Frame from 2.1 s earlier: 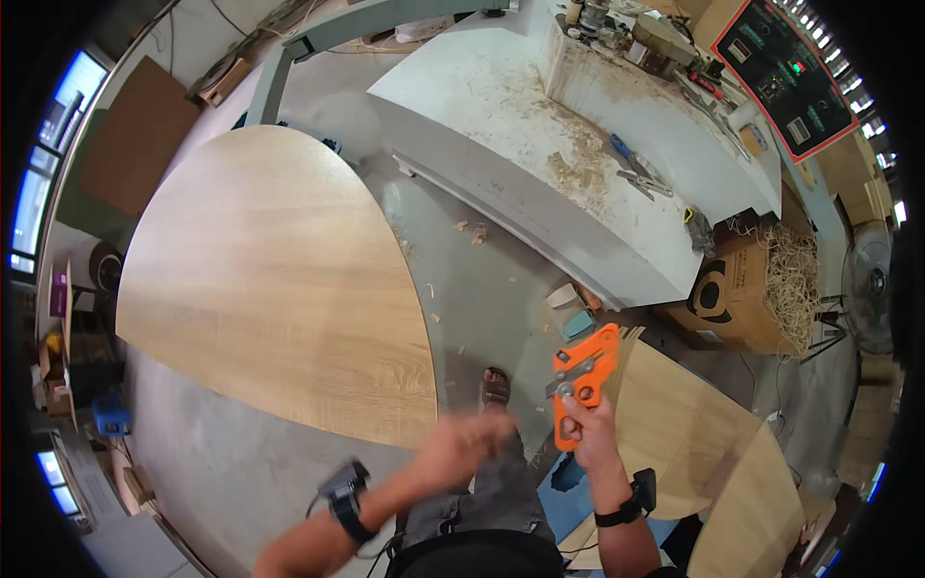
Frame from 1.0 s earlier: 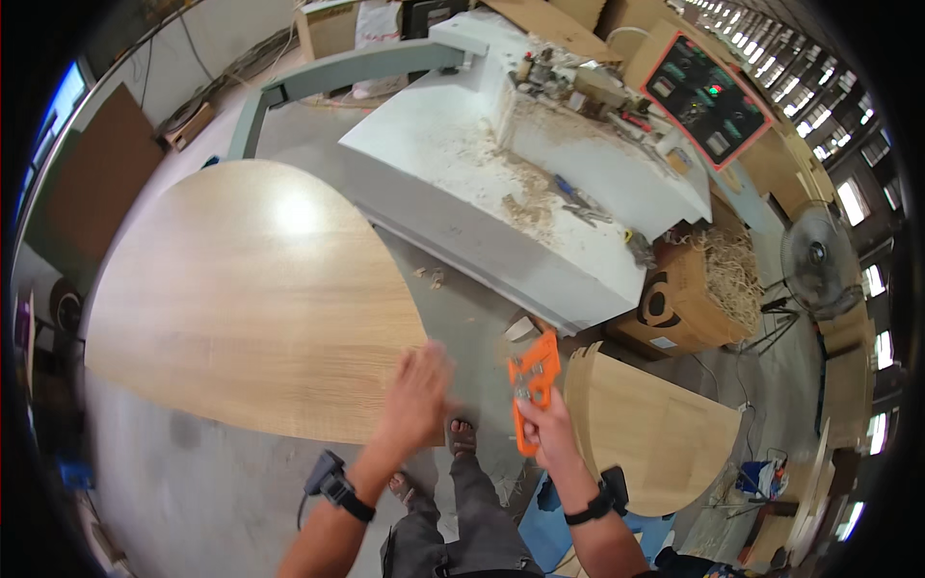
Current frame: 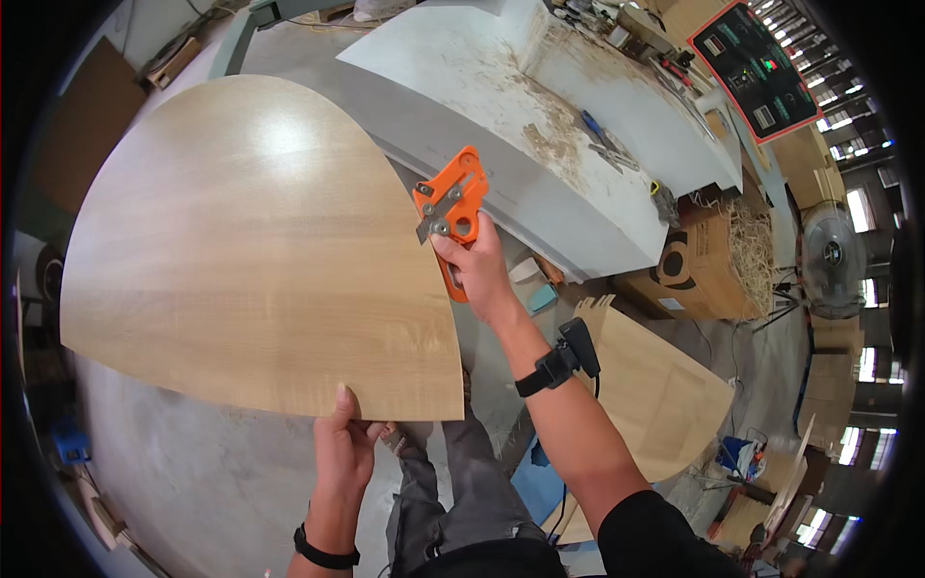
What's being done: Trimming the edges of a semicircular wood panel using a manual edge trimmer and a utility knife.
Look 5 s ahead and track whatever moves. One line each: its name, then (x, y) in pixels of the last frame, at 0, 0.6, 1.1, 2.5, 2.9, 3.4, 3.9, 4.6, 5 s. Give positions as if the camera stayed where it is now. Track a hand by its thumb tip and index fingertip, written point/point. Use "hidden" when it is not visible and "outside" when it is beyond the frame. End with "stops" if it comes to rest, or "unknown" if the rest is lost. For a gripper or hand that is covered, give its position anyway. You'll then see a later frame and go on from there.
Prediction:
large semicircular wood panel: (263, 253) (274, 248) (275, 256) (249, 244) (257, 247) (260, 253) (253, 250) (197, 267) (182, 218)
orange manual edge trimmer: (451, 210) (491, 301) (501, 338) (405, 142) (427, 169) (490, 308) (506, 291) (461, 239) (403, 141)
left hand: (343, 387)/(358, 371) (343, 360)/(357, 349) (345, 360)/(359, 349) (393, 397)/(390, 387) (390, 392)/(392, 383) (392, 371)/(395, 358) (389, 373)/(386, 360) (236, 492)/(205, 495) (293, 205)/(260, 176)
right hand: (437, 235)/(449, 221) (475, 329)/(486, 312) (481, 366)/(492, 347) (396, 165)/(407, 150) (416, 191)/(427, 179) (469, 342)/(483, 320) (486, 322)/(503, 298) (477, 243)/(461, 236) (412, 145)/(399, 139)

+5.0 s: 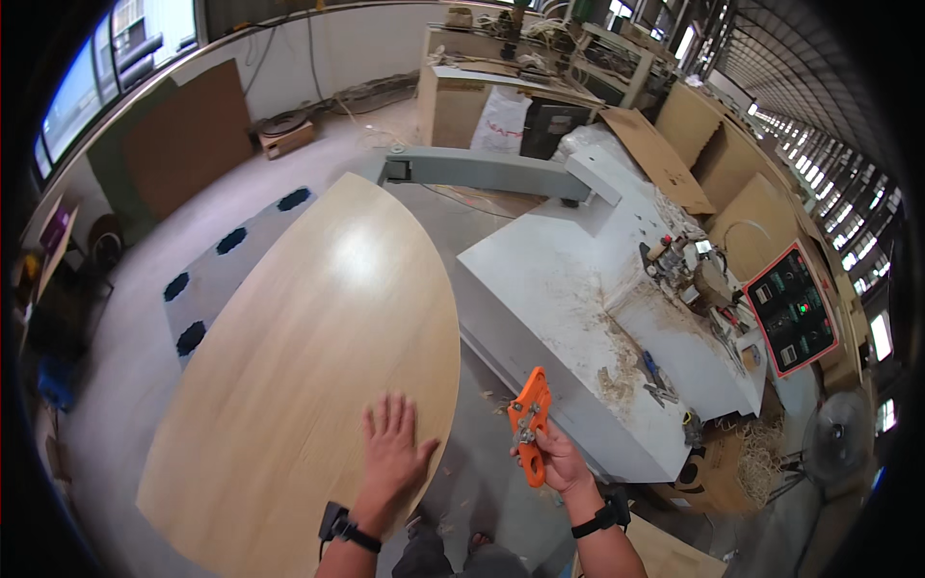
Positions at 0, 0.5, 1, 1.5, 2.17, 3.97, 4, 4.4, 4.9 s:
large semicircular wood panel: (315, 390) (349, 349) (395, 326) (384, 368) (393, 379) (365, 332) (361, 334) (321, 395) (331, 441)
orange manual edge trimmer: (530, 419) (560, 390) (555, 310) (542, 252) (543, 265) (488, 293) (484, 297) (467, 363) (487, 476)
left hand: (435, 439)/(408, 401) (491, 357)/(491, 318) (505, 364)/(508, 329) (485, 484)/(476, 451) (476, 495)/(476, 466) (459, 361)/(440, 332) (445, 343)/(426, 317) (163, 488)/(165, 497) outside
right hand: (539, 431)/(525, 411) (571, 388)/(552, 379) (559, 307)/(547, 303) (541, 261)/(535, 247) (541, 272)/(533, 258) (501, 294)/(481, 279) (495, 298)/(474, 283) (479, 365)/(456, 348) (495, 476)/(477, 460)

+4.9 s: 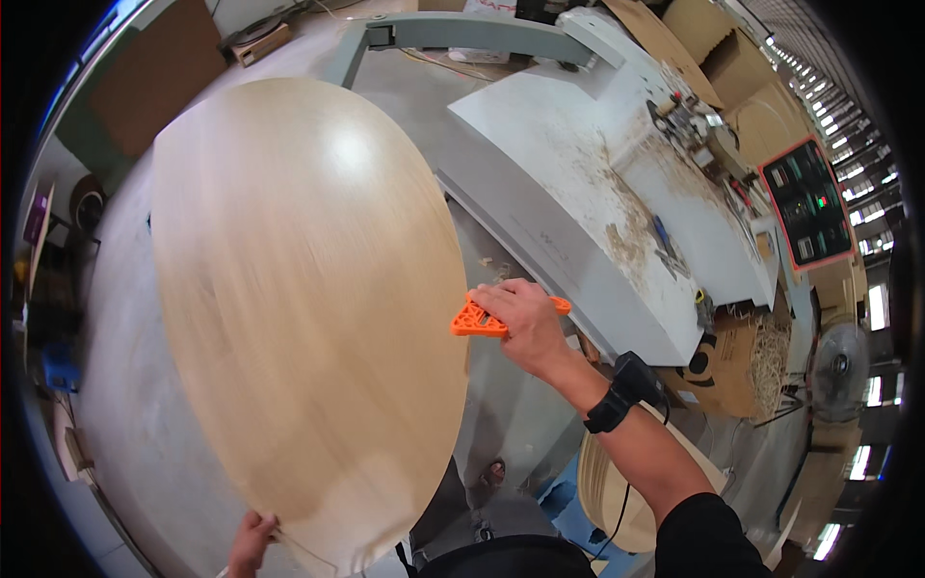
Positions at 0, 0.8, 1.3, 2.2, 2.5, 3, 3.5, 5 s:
large semicircular wood panel: (315, 311) (390, 297) (421, 313) (334, 287) (311, 306) (292, 309) (272, 305) (247, 315)
orange manual edge trimmer: (491, 316) (560, 524) (651, 516) (675, 381) (653, 339) (566, 245) (432, 78) (387, 49)
left hand: (272, 517)/(276, 510) (463, 423)/(469, 413) (558, 433)/(557, 407) (505, 508)/(489, 470) (455, 508)/(401, 495) (393, 531)/(371, 535) (293, 547)/(296, 530) (260, 512)/(265, 504)
right hand: (501, 318)/(478, 294) (561, 535)/(544, 519) (653, 512)/(652, 500) (683, 387)/(672, 364) (656, 344)/(644, 328) (562, 251)/(546, 232) (428, 78)/(420, 77) (393, 55)/(399, 59)

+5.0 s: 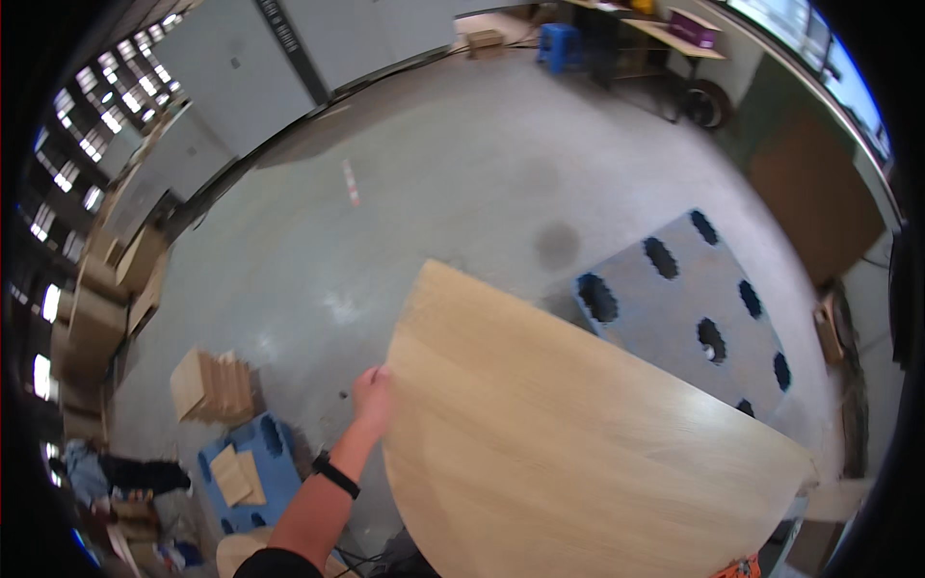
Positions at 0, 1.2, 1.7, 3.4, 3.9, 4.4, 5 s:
large semicircular wood panel: (571, 448) outside (228, 551) (147, 256) (123, 294) (111, 326) (83, 372)
orange manual edge trimmer: (740, 569) outside (180, 468) hidden hidden hidden (93, 304)
left hand: (381, 369)/(388, 374) (660, 432)/(652, 446) outside (107, 341)/(114, 342) (103, 369)/(108, 370) (91, 393)/(95, 393) (90, 425)/(93, 429)
right hand: (733, 572)/outside outside (181, 469)/(186, 476) unknown

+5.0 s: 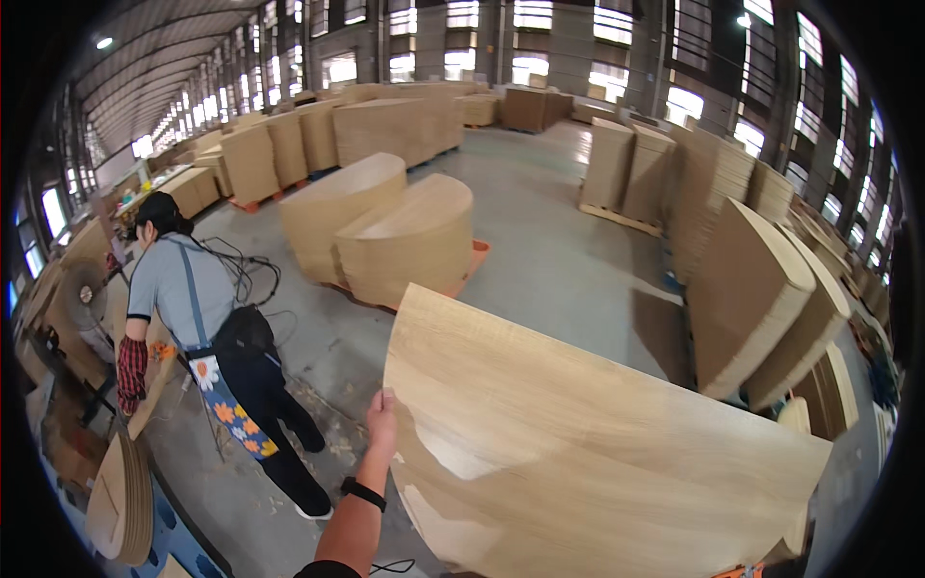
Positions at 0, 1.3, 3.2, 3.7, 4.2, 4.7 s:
large semicircular wood panel: (585, 455) (445, 242) (383, 233) (383, 233) (383, 233) hidden
orange manual edge trimmer: (740, 572) (554, 223) hidden (412, 261) (383, 308) (372, 410)
left hand: (387, 392)/(388, 390) (362, 277)/(351, 280) (424, 264)/(419, 271) (432, 328)/(440, 332) (394, 143)/(389, 137) (380, 199)/(377, 187)
right hand: (742, 556)/(738, 552) (555, 222)/(552, 225) (452, 182)/(450, 185) (424, 252)/(423, 254) (384, 306)/(384, 310) (370, 402)/(367, 409)

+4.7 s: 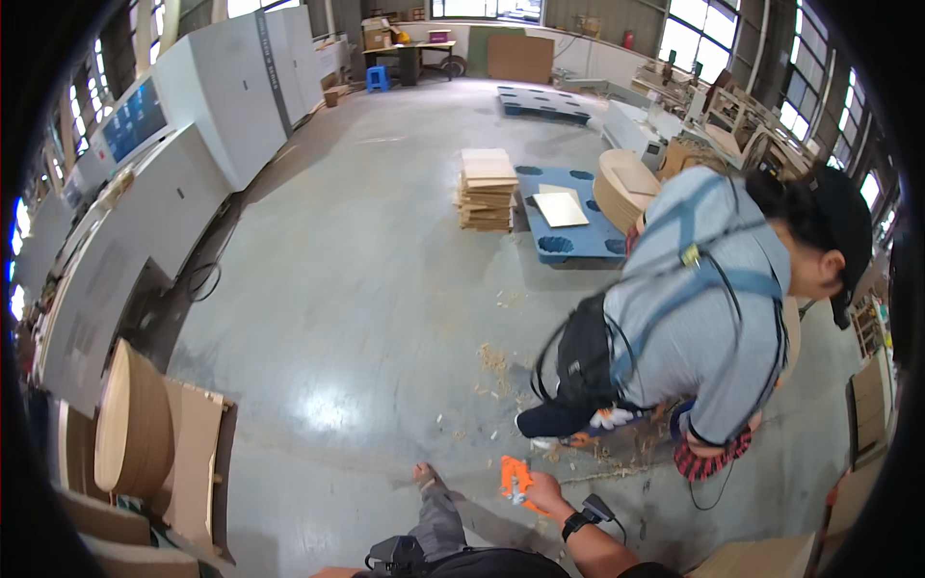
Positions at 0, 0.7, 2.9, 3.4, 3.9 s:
orange manual edge trimmer: (517, 483) (477, 328) (472, 147) (515, 150) (546, 135)
left hand: outside (411, 106)/(420, 102) unknown
right hand: (524, 489)/(524, 481) (478, 329)/(480, 329) (470, 145)/(472, 149) (510, 147)/(514, 150) (548, 136)/(552, 138)

